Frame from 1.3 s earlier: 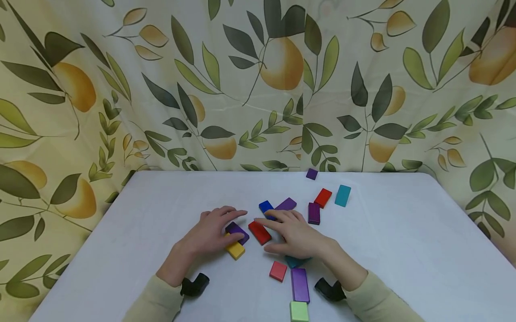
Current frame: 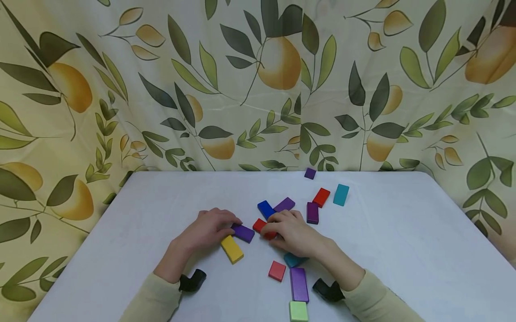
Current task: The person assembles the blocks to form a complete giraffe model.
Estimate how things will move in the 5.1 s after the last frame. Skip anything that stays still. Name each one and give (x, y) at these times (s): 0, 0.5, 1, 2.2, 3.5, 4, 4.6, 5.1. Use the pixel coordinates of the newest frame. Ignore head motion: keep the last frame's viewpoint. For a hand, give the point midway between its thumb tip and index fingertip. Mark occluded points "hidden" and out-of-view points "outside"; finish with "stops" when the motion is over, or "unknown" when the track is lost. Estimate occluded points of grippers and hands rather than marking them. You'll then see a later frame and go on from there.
blue-violet rectangular block: (242, 233) (254, 239) (260, 246) stops
yellow rectangular block: (232, 249) (233, 259) (234, 264) stops
left hand: (247, 228) (259, 237) (265, 246) (270, 245) stops
right hand: (274, 239) (281, 232) (284, 230) (282, 223) (293, 233) (296, 230) (298, 236) (296, 243)

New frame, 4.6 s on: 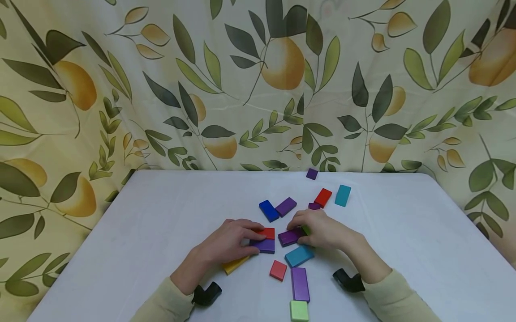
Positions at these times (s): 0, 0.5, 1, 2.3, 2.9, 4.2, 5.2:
purple rectangular block: (285, 207) (285, 207) (285, 207) (285, 207) (285, 207) (291, 216) (286, 233)
right hand: (300, 236) (297, 242) (296, 246) (301, 225) (298, 212) (302, 216) (295, 237)

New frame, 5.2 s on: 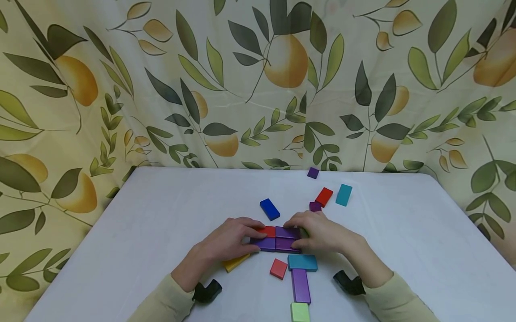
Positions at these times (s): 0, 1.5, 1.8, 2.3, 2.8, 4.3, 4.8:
light purple rectangular block: (301, 285) (301, 285) (300, 288) (301, 288) (302, 288) (270, 279) (270, 279)
teal rectangular block: (302, 262) (302, 262) (302, 262) (302, 262) (302, 262) (304, 262) (303, 274)
right hand: (296, 236) (307, 284) (306, 285) (306, 282) (308, 282) (309, 266) (305, 276)

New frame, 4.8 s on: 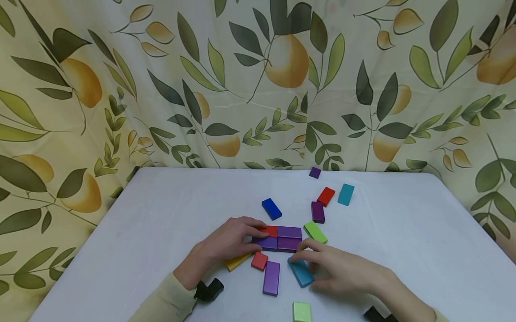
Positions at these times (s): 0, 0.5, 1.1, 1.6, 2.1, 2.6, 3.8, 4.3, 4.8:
right hand: (307, 275) (302, 277) (303, 273) (303, 268) (301, 271) (303, 270) (300, 251) stops

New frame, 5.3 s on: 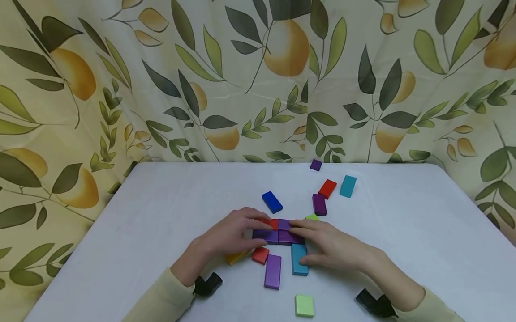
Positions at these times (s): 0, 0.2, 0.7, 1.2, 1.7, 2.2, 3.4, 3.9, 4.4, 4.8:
light purple rectangular block: (272, 272) (272, 272) (273, 272) (269, 271) (262, 265) (253, 260) (256, 256) stops
coral red square block: (260, 255) (260, 255) (260, 255) (256, 261) (250, 259) (240, 255) stops
left hand: (279, 239) (282, 250) (284, 273) (280, 272) (273, 266) (264, 262) (264, 261) (268, 248) (272, 241) (273, 242)

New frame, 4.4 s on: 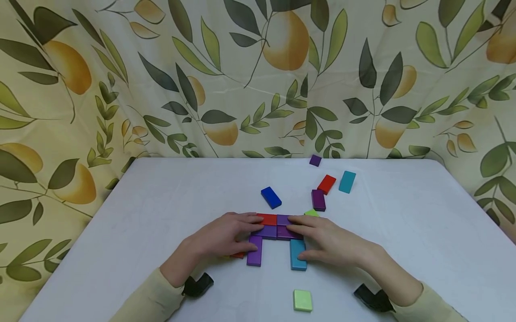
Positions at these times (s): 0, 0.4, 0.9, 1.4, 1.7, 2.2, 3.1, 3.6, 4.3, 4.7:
coral red square block: (239, 255) (239, 255) (239, 255) (239, 255) (239, 255) (240, 249) (256, 277) stops
left hand: (271, 238) (272, 238) (272, 238) (264, 239) (254, 249) (253, 251) (270, 277) (270, 279) (267, 278) (271, 263)

